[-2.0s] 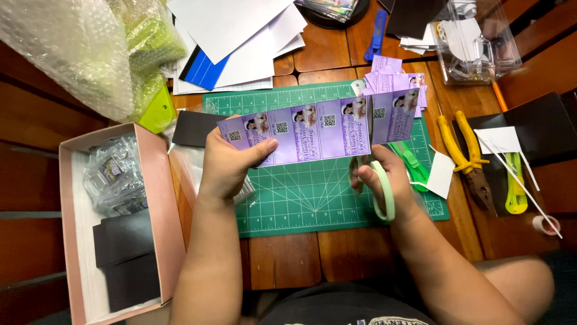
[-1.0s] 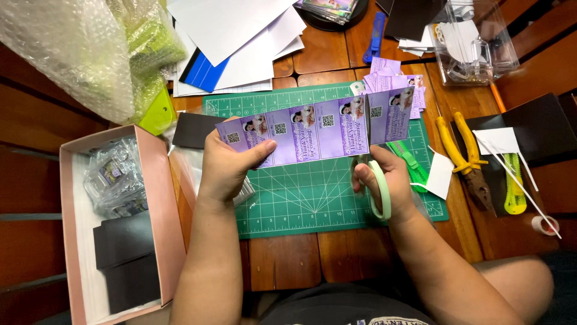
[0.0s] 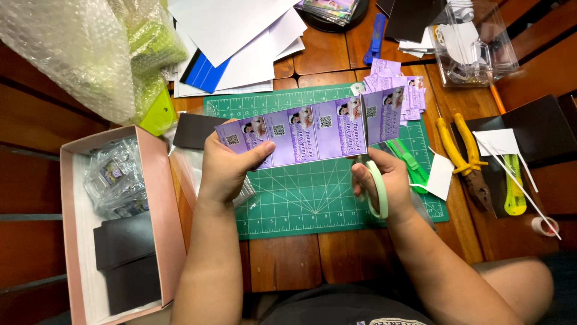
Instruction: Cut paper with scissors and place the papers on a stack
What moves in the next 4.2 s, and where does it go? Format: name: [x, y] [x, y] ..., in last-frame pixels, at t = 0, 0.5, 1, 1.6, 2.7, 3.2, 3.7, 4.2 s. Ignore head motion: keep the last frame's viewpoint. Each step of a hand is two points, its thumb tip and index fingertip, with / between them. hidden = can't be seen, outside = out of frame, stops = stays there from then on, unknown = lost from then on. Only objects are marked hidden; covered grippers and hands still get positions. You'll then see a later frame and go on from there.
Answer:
scissors with pale green handles: [366, 162] [354, 160] [348, 164] [350, 161] stops
strip of purple printed cards: [297, 135] [265, 123] [263, 120] [271, 118] stops
purple card with white back: [383, 116] [329, 111] stops
left hand: [277, 144]/[261, 132] [252, 136]/[237, 127] [251, 132]/[231, 116] [257, 130]/[238, 114] [259, 132]/[240, 117] [260, 132]/[241, 118] stops
right hand: [353, 168]/[351, 158] [361, 157]/[335, 165] [337, 179]/[332, 163] [340, 171]/[333, 158] [344, 174]/[334, 158] [345, 173]/[335, 159] [344, 173]/[337, 158] [342, 169]/[338, 160]

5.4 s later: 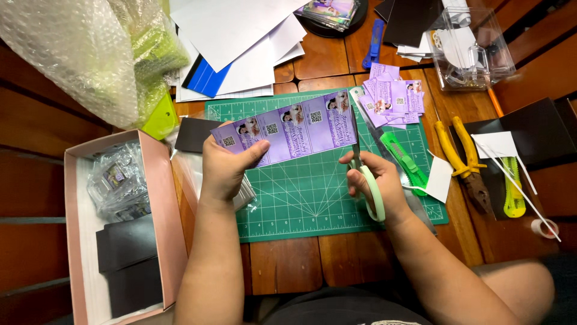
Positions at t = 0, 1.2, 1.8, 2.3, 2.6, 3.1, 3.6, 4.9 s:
scissors with pale green handles: [358, 163] [363, 161] [363, 161] [364, 160] [363, 159] [354, 137] [355, 137] [397, 144]
strip of purple printed cards: [286, 131] [291, 138] [293, 138] [294, 140] [293, 141] [273, 150] [300, 167] [316, 170]
left hand: [272, 144]/[256, 134] [277, 150]/[262, 139] [279, 149]/[263, 138] [279, 151]/[264, 139] [279, 153]/[263, 140] [260, 161]/[239, 146] [291, 182]/[265, 147] [303, 174]/[302, 157]
right hand: [347, 170]/[343, 161] [346, 168]/[344, 157] [346, 167]/[345, 156] [345, 167]/[345, 155] [345, 166]/[344, 155] [350, 131]/[337, 140] [363, 122]/[334, 138] [383, 154]/[371, 138]

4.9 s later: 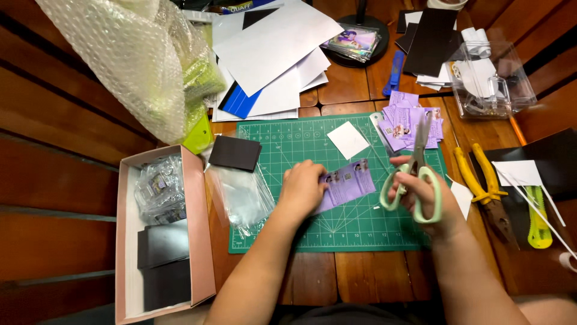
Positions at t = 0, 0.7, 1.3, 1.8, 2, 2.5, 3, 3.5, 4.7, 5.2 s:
scissors with pale green handles: [417, 166] [398, 174] [414, 165] [416, 164] [415, 164] [411, 166] [412, 165] [414, 164] [407, 157] [398, 166]
strip of purple printed cards: [337, 188] [343, 184] [339, 175] [337, 180] [338, 181] [337, 181] [338, 180] [337, 180] [331, 171] [311, 150]
left hand: [325, 191]/[325, 175] [327, 185]/[326, 183] [297, 165]/[279, 141] [312, 181]/[313, 163] [313, 179]/[313, 166] [311, 179]/[312, 160] [317, 184]/[312, 164] [320, 188]/[312, 170] [319, 180]/[307, 167] [307, 165]/[290, 154]
right hand: [402, 176]/[391, 160] [380, 185]/[389, 158] [387, 180]/[401, 155] [386, 179]/[400, 153] [386, 179]/[399, 154] [384, 180]/[397, 155] [385, 179]/[398, 155] [385, 175]/[400, 154] [383, 164]/[393, 149] [386, 170]/[383, 165]

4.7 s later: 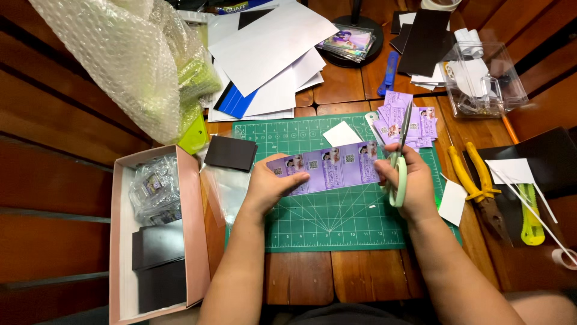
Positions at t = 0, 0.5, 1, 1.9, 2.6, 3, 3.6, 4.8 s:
scissors with pale green handles: [399, 155] [392, 164] [365, 182] stops
strip of purple printed cards: [325, 170] [305, 149] [296, 133] [326, 132] [330, 131] [330, 129] [329, 129] [332, 138]
purple printed card: hidden hidden hidden [368, 118] [373, 118] [373, 117] [372, 117] [375, 127]
left hand: [313, 179]/[301, 166] [301, 164]/[284, 153] [292, 146]/[273, 137] [318, 143]/[300, 132] [321, 142]/[304, 132] [322, 141]/[304, 131] [321, 142]/[304, 132] [325, 149]/[307, 138]
right hand: [377, 163]/[386, 148] [379, 169]/[376, 164] [352, 197]/[351, 184] [349, 185]/[346, 178] [355, 186]/[349, 178] stops

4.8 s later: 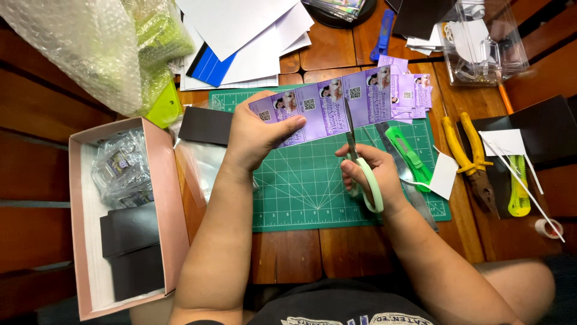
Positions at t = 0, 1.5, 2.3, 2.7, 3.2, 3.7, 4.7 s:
scissors with pale green handles: [354, 156] [357, 155] [357, 151] [357, 151] [354, 149] [344, 137] [314, 135]
strip of purple printed cards: [320, 108] [317, 118] [311, 126] [311, 125] [307, 127] [275, 131] [239, 110]
purple printed card: [368, 97] [374, 107] [375, 112] [376, 111] [369, 112] [352, 113] [315, 111]
left hand: [313, 122]/[292, 109] [314, 130]/[297, 117] [315, 133]/[300, 120] [316, 132]/[301, 119] [312, 135]/[296, 118] [272, 140]/[254, 115] [240, 127]/[214, 111]
right hand: [340, 161]/[339, 155] [341, 161]/[341, 154] [342, 159]/[343, 152] [341, 159]/[344, 152] [338, 156]/[340, 151] [332, 143]/[333, 146] [299, 139]/[303, 143]

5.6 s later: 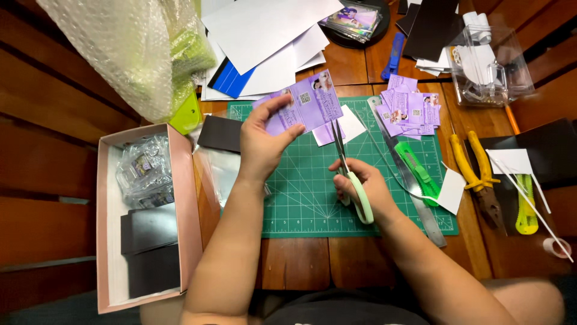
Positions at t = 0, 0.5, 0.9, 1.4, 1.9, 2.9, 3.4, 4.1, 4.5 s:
scissors with pale green handles: [344, 168] [353, 166] [353, 167] [362, 162] stops
strip of purple printed cards: [300, 105] [306, 103] [300, 99] [312, 109] stops
left hand: [308, 128]/[288, 96] [313, 124]/[294, 87] [306, 122]/[286, 83] [318, 133]/[300, 91] stops
right hand: [334, 177]/[333, 168] [340, 174]/[340, 165] [341, 175]/[340, 165] [349, 168]/[346, 161] [353, 168]/[347, 160] stops

